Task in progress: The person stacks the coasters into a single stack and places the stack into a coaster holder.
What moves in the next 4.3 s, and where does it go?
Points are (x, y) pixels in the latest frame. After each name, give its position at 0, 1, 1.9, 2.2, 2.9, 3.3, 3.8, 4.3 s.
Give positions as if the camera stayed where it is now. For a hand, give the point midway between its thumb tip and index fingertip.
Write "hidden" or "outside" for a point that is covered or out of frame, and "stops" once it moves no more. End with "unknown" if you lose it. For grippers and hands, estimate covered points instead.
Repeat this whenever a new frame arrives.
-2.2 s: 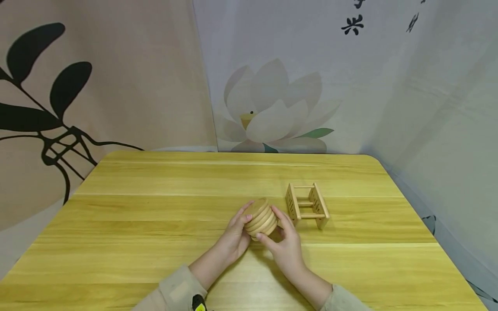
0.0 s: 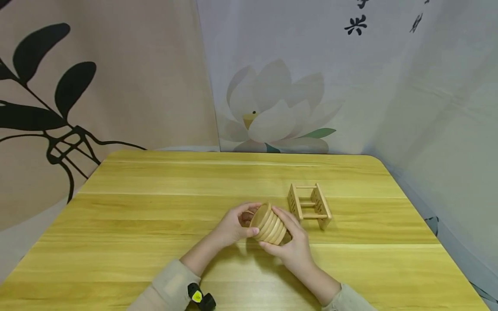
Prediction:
stack of round wooden coasters: (268, 225) (269, 222) (276, 219) (278, 218) (285, 213) (290, 209) (295, 204) (301, 201)
left hand: (257, 216) (260, 218) (268, 215) (270, 216) (278, 210) (283, 206) (288, 202) (293, 198)
right hand: (261, 225) (262, 227) (269, 223) (271, 223) (278, 218) (283, 214) (288, 210) (294, 207)

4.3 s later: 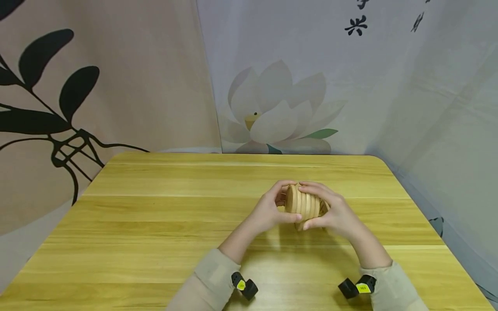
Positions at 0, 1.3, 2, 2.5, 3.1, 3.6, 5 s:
stack of round wooden coasters: (303, 202) (321, 191) (319, 190) (318, 192) (319, 194) (318, 195) (317, 198)
left hand: (295, 199) (312, 187) (311, 186) (309, 188) (310, 189) (310, 191) (309, 195)
right hand: (296, 208) (313, 194) (311, 192) (310, 194) (311, 196) (310, 197) (308, 200)

